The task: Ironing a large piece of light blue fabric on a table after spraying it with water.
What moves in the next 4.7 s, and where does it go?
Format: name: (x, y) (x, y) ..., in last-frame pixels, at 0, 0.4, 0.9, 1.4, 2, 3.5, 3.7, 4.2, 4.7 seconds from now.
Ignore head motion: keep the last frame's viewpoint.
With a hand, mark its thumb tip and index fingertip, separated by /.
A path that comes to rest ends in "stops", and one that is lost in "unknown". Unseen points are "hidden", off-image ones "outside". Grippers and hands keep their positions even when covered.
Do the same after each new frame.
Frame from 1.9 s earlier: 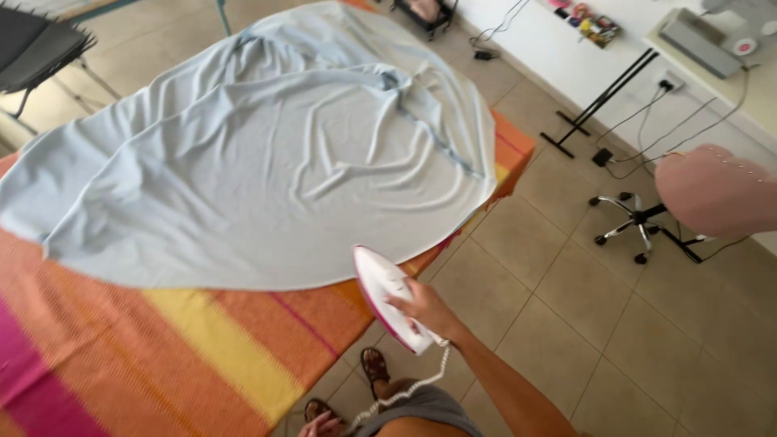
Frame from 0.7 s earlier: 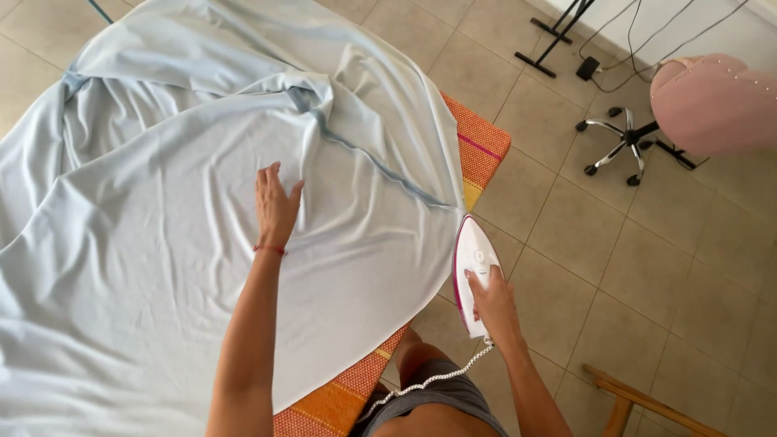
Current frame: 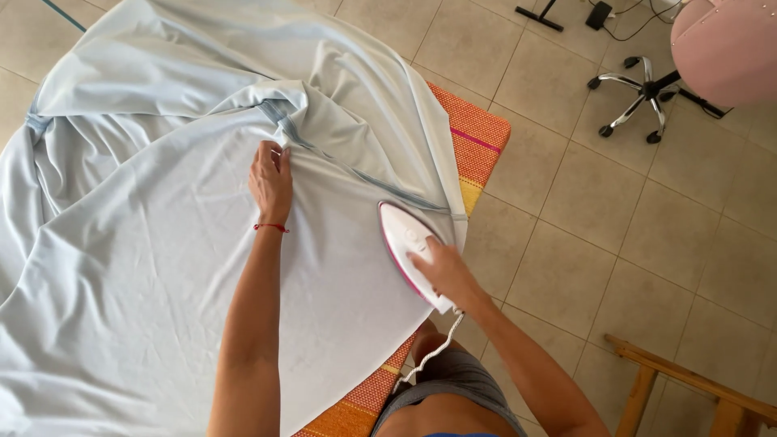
white and pink steam iron: (414, 252) (410, 243) (423, 247) (376, 283) (379, 243) (367, 258) (381, 246) (404, 235) (382, 284)
large light blue fabric: (225, 212) (221, 204) (214, 241) stops
left hand: (287, 150)/(279, 152) (289, 158)/(283, 158) (384, 256)/(367, 229) (312, 276)/(294, 254) (299, 278)/(279, 258) (298, 292)/(281, 274) (296, 295)/(279, 275) (297, 295)/(280, 274) (226, 422)/(192, 429)
right hand: (410, 259)/(423, 251) (399, 251)/(417, 242) (424, 249)/(432, 243) (374, 297)/(382, 283) (377, 245)/(388, 244) (362, 260)/(375, 256) (374, 244)/(385, 245) (397, 229)/(408, 234) (384, 298)/(395, 281)

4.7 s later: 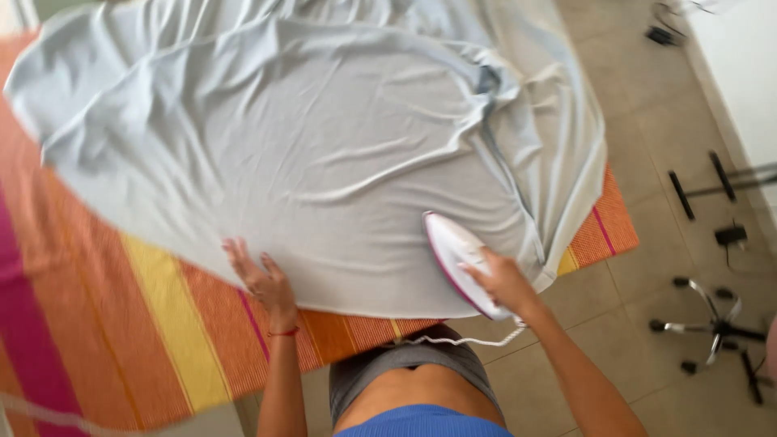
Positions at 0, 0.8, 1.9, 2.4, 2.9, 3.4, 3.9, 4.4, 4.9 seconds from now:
white and pink steam iron: (465, 263) (370, 258) (333, 291) (331, 271) (342, 250) (361, 237) (373, 240) (390, 242) (412, 250)
left hand: (262, 255)/(239, 236) (231, 273)/(197, 272) (230, 274)/(205, 267) stops
right hand: (461, 273)/(473, 271) (371, 271)/(385, 262) (330, 304)/(345, 287) (330, 280)/(345, 262) (339, 255)/(355, 242) (352, 238)/(367, 227) (363, 249)/(381, 239) (382, 250)/(398, 240) (411, 258)/(420, 247)

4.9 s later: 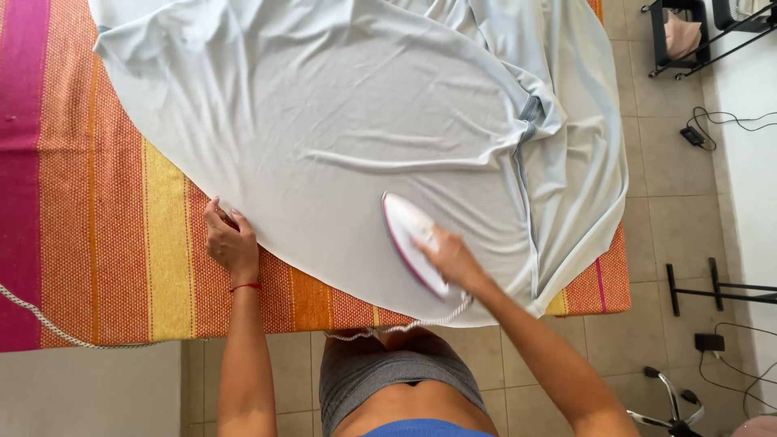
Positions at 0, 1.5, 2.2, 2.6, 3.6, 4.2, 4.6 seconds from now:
white and pink steam iron: (415, 242) (279, 240) (292, 170) (288, 171) (263, 191) (251, 225) (263, 184)
left hand: (232, 213)/(216, 200) (190, 172)/(170, 154) (158, 170)/(149, 150) (156, 169)/(147, 150) (157, 171)/(148, 152) (157, 169)/(148, 149) (267, 279)/(270, 265)
right hand: (412, 248)/(423, 243) (267, 251)/(291, 240) (277, 172)/(297, 170) (276, 161)/(296, 169) (250, 198)/(272, 190) (239, 230)/(263, 227) (246, 174)/(268, 179)

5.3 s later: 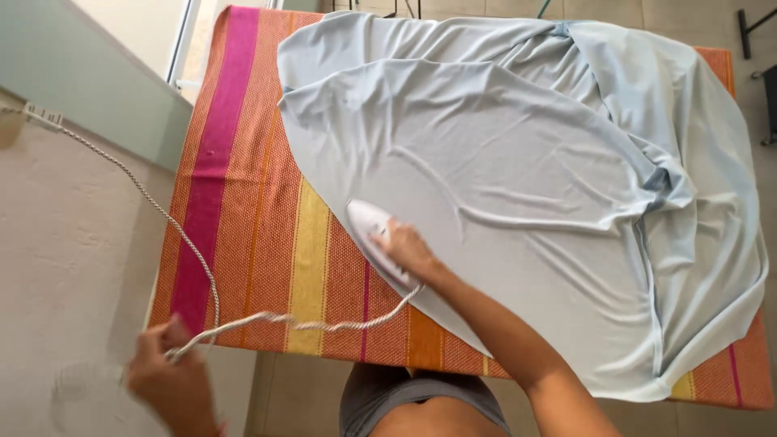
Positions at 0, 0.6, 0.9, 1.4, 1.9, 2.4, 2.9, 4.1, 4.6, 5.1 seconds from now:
white and pink steam iron: (381, 244) (397, 198) (385, 197) (374, 162) (336, 148) (313, 164) (316, 146) (307, 159) (318, 176) (319, 172)
left hand: (174, 319)/(175, 329) (292, 229)/(308, 220) (304, 137)/(281, 127) (295, 114)/(289, 116) (286, 108)/(283, 113) (276, 107)/(275, 108) (259, 104)/(264, 105) (259, 106)/(267, 107) (276, 107)/(275, 108) (273, 108)/(276, 109)
right hand: (368, 233)/(386, 234) (390, 186)/(402, 195) (377, 188)/(392, 193) (363, 148)/(379, 158) (323, 139)/(339, 148) (302, 157)/(316, 162) (305, 133)/(319, 144) (295, 150)/(313, 158) (309, 168)/(326, 174) (309, 165)/(324, 173)

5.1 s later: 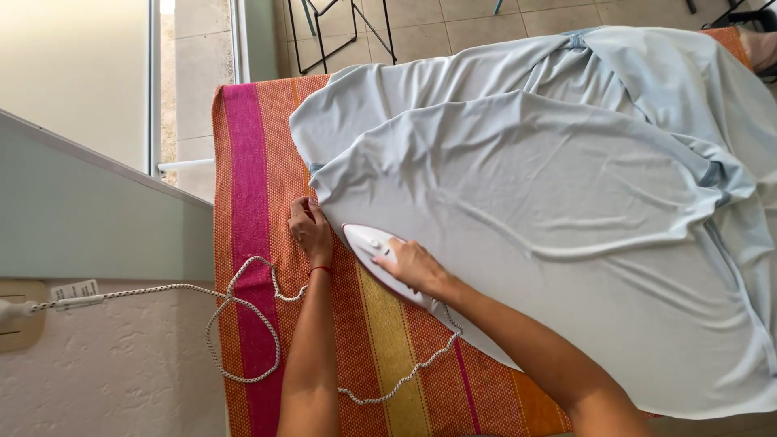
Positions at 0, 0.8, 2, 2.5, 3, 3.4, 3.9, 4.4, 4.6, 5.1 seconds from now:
white and pink steam iron: (385, 261) (380, 250) (392, 251) (398, 272) (424, 287) (443, 306) (457, 321) (478, 328) (513, 297) (524, 323)
left hand: (309, 200)/(311, 200) (300, 201)/(306, 197) (330, 201)/(312, 194) stops
right hand: (375, 258)/(388, 259) (368, 243)/(382, 244) (382, 239)/(393, 240) (392, 270)/(406, 270) (421, 291)/(433, 286) (443, 312)/(458, 307) (464, 332)/(477, 323) (486, 341)/(499, 334) (523, 298)/(534, 303) (543, 326)/(549, 326)

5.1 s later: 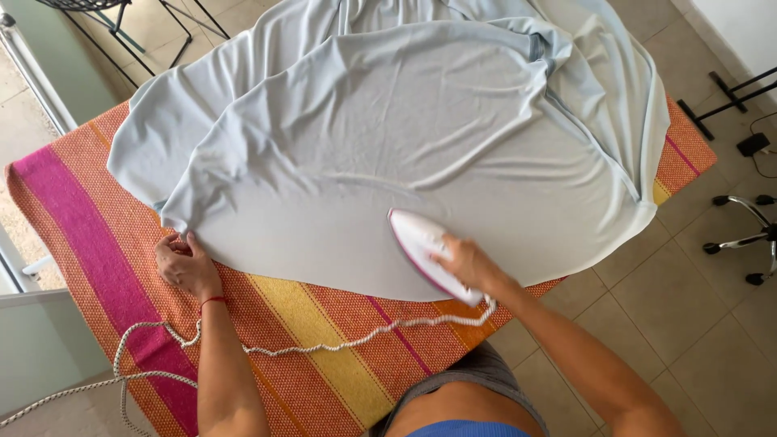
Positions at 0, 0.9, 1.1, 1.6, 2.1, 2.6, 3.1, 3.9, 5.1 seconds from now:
white and pink steam iron: (433, 254) (524, 240) (489, 252) (553, 241) (405, 297) (333, 346) (332, 356) (332, 356) (354, 344)
large light blue fabric: (395, 140) (395, 140) (395, 140) (395, 140) (395, 140) (395, 140) (391, 137) (405, 151) (412, 149)
left hand: (187, 234)/(175, 236) (350, 229)/(341, 210) (453, 255)/(452, 226) (441, 256)/(438, 230) (283, 277)/(255, 268) (185, 327)/(170, 320) (206, 241)/(203, 247) (190, 296)/(172, 271) (212, 233)/(213, 240)
right hand: (433, 254)/(441, 250) (535, 224)/(540, 239) (495, 246)/(502, 249) (571, 224)/(569, 234) (398, 306)/(408, 296) (312, 377)/(330, 358) (594, 275)/(584, 243) (678, 275)/(668, 274) (345, 361)/(361, 352)

